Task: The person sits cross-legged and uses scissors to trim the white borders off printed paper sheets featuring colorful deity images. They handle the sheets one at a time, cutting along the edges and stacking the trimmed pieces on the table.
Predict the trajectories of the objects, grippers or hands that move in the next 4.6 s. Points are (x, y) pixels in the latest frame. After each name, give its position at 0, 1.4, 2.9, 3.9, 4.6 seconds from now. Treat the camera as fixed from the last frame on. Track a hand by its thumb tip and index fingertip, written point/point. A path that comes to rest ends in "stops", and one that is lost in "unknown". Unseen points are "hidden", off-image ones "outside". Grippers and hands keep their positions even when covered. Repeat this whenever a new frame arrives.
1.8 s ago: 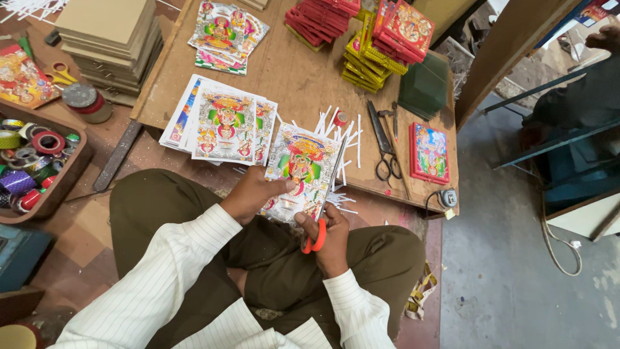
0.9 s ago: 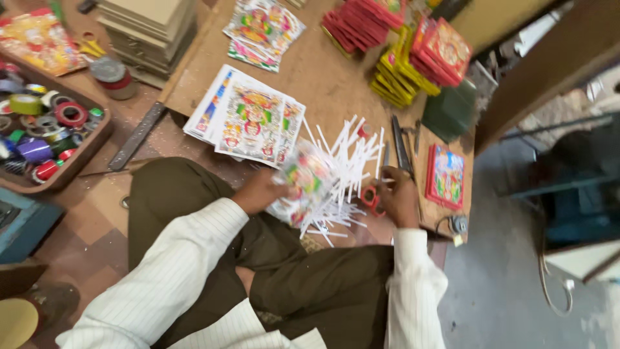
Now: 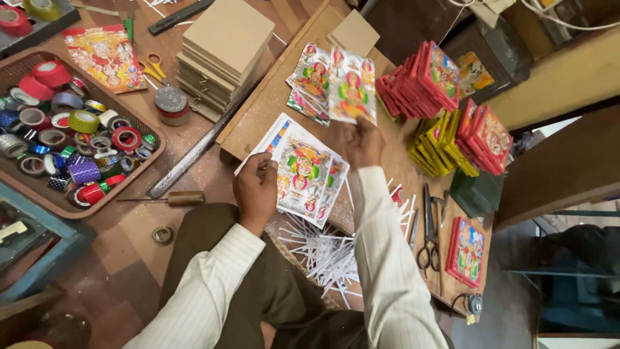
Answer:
orange-handled scissors: (412, 238) (412, 238) (412, 238) (412, 238) (388, 244)
printed deity sheet: (353, 87) (324, 84) stops
printed deity sheet: (302, 174) (331, 192) (381, 188) (389, 214) (350, 239)
left hand: (274, 164)/(270, 156) (289, 188)/(287, 174) (323, 161)/(322, 159) (346, 197)/(348, 192) (317, 229)/(317, 216)
right hand: (360, 116)/(356, 110) (332, 206)/(336, 207) (384, 187)/(412, 175) (364, 211)/(367, 202) (381, 240)/(386, 236)

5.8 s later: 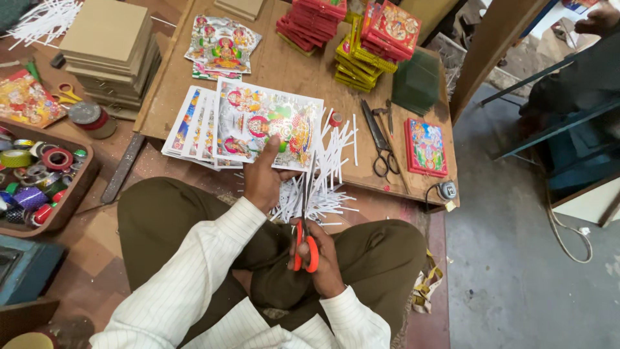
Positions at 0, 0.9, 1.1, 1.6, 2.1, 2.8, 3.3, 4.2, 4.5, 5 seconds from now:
orange-handled scissors: (305, 228) (311, 227) (310, 227) (309, 229) (316, 222) (316, 223) (323, 219) (360, 182) (357, 190) (319, 237)
printed deity sheet: (268, 125) (275, 138) (276, 138) (278, 138) (287, 147) (290, 150) (298, 159) (299, 169) (300, 164) (283, 130)
left hand: (273, 138)/(285, 136) (280, 151)/(293, 149) (279, 151)/(293, 150) (281, 152)/(294, 151) (291, 162)/(301, 158) (294, 165)/(303, 162) (300, 175)/(305, 166) (292, 181)/(298, 164) (295, 182)/(301, 174) (276, 154)/(277, 146)
right hand: (302, 245)/(293, 222) (302, 240)/(301, 219) (300, 241)/(300, 219) (297, 243)/(301, 222) (308, 232)/(307, 215) (306, 233)/(308, 218) (313, 227)/(314, 215) (338, 197)/(349, 180) (332, 199)/(346, 184) (311, 263)/(310, 235)

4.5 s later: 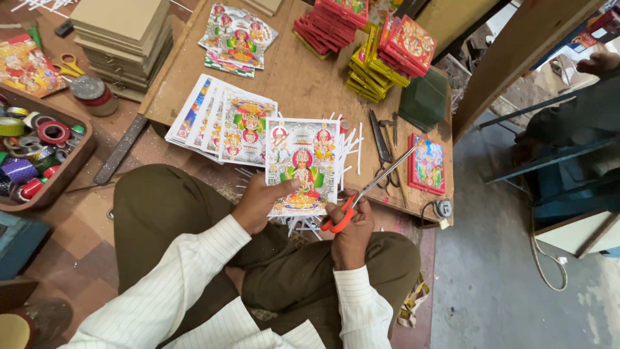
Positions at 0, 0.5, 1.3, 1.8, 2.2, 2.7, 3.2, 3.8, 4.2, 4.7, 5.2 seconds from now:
orange-handled scissors: (356, 199) (315, 242) (315, 239) (312, 242) (312, 238) (315, 235) (320, 227) stops
printed deity sheet: (302, 167) (291, 131) (297, 141) (297, 143) (301, 148) (303, 152) (307, 163) (307, 163) (309, 173) stops
left hand: (296, 184)/(302, 177) (281, 154)/(282, 146) (287, 163)/(288, 150) (286, 164)/(288, 153) (288, 167)/(289, 158) (291, 171)/(294, 155) (295, 179)/(294, 177) (295, 180)/(298, 174) (295, 189)/(300, 176) (296, 187)/(302, 170) (296, 190)/(301, 179)
right hand: (330, 206)/(345, 192) (304, 267)/(304, 238) (297, 255)/(303, 237) (294, 255)/(301, 240) (292, 253)/(302, 237) (295, 242)/(305, 231) (301, 237)/(307, 222) (299, 232)/(306, 220) (307, 225)/(311, 211) (302, 223)/(310, 211) (301, 223)/(310, 210)

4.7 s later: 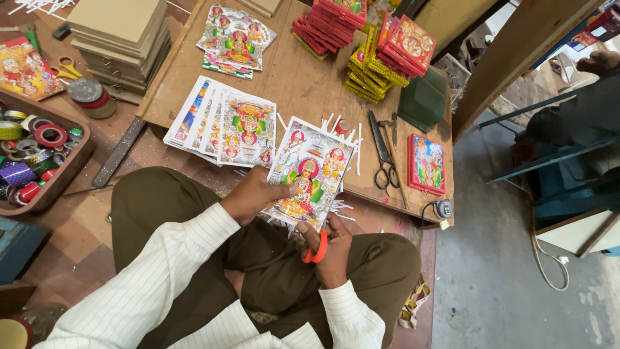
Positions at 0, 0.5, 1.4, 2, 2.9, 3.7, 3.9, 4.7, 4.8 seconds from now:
orange-handled scissors: (323, 225) (321, 227) (377, 188) (335, 209) (312, 233) (315, 229) (316, 224) (321, 221) (321, 220)
printed deity sheet: (307, 174) (307, 177) (321, 153) (286, 140) (285, 140) (289, 146) (290, 151) (295, 159) (295, 159)
left hand: (296, 189)/(301, 172) (296, 191)/(301, 180) (261, 166)/(280, 157) (287, 159)/(300, 152) (286, 160)/(299, 154) (291, 164)/(303, 160) (292, 169)/(304, 165) (297, 175)/(311, 175) (299, 176)/(311, 176)
right hand: (302, 225)/(310, 213) (300, 225)/(309, 212) (353, 188)/(368, 180) (314, 221)/(323, 207) (291, 247)/(299, 231) (293, 242)/(301, 227) (296, 235)/(305, 223) (304, 226)/(310, 212) (302, 224)/(309, 211)

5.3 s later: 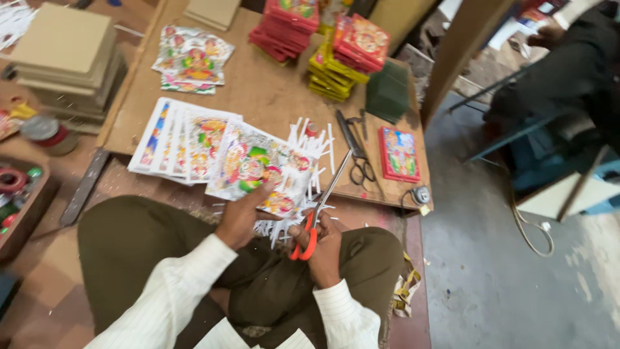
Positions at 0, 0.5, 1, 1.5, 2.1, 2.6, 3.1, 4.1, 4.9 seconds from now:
orange-handled scissors: (315, 215) (341, 190) (328, 199) (297, 217) (299, 217) (298, 219) (304, 213) (309, 215) (313, 216)
printed deity sheet: (262, 170) (276, 171) (275, 147) (254, 123) (259, 129) (261, 129) (275, 143) (283, 157) (287, 172)
left hand: (268, 185)/(279, 182) (267, 184)/(272, 171) (270, 166)/(270, 165) (249, 145)/(251, 143) (254, 148)/(257, 146) (255, 148)/(259, 143) (266, 160)/(266, 166) (273, 175)/(272, 181) (278, 187)/(279, 184)
right hand: (294, 228)/(304, 214) (313, 201)/(324, 186) (302, 214)/(309, 199) (280, 241)/(284, 220) (279, 237)/(286, 220) (277, 236)/(285, 221) (282, 229)/(290, 216) (283, 222)/(290, 208) (287, 217)/(294, 208)

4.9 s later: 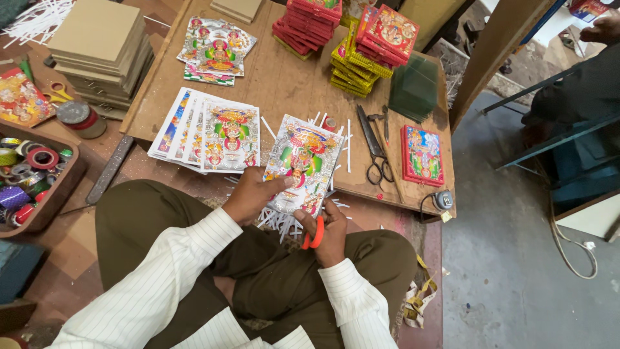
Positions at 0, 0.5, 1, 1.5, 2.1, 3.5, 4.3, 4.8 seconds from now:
orange-handled scissors: (319, 213) (351, 193) (354, 173) (290, 114) stops
printed deity sheet: (301, 167) (277, 165) (284, 179) (291, 156) (271, 40) (281, 84) (287, 86) (280, 98)
left hand: (290, 182)/(292, 178) (267, 180)/(268, 166) (275, 194)/(278, 194) (243, 149)/(241, 140) (213, 138)/(212, 134) (209, 72)/(204, 72) (207, 69)/(208, 68) (209, 69)/(211, 67)
right hand: (298, 212)/(306, 204) (335, 196)/(351, 192) (361, 182)/(372, 164) (321, 130)/(319, 120) (293, 59)/(290, 55) (294, 104)/(298, 100) (303, 107)/(308, 103) (299, 115)/(301, 112)

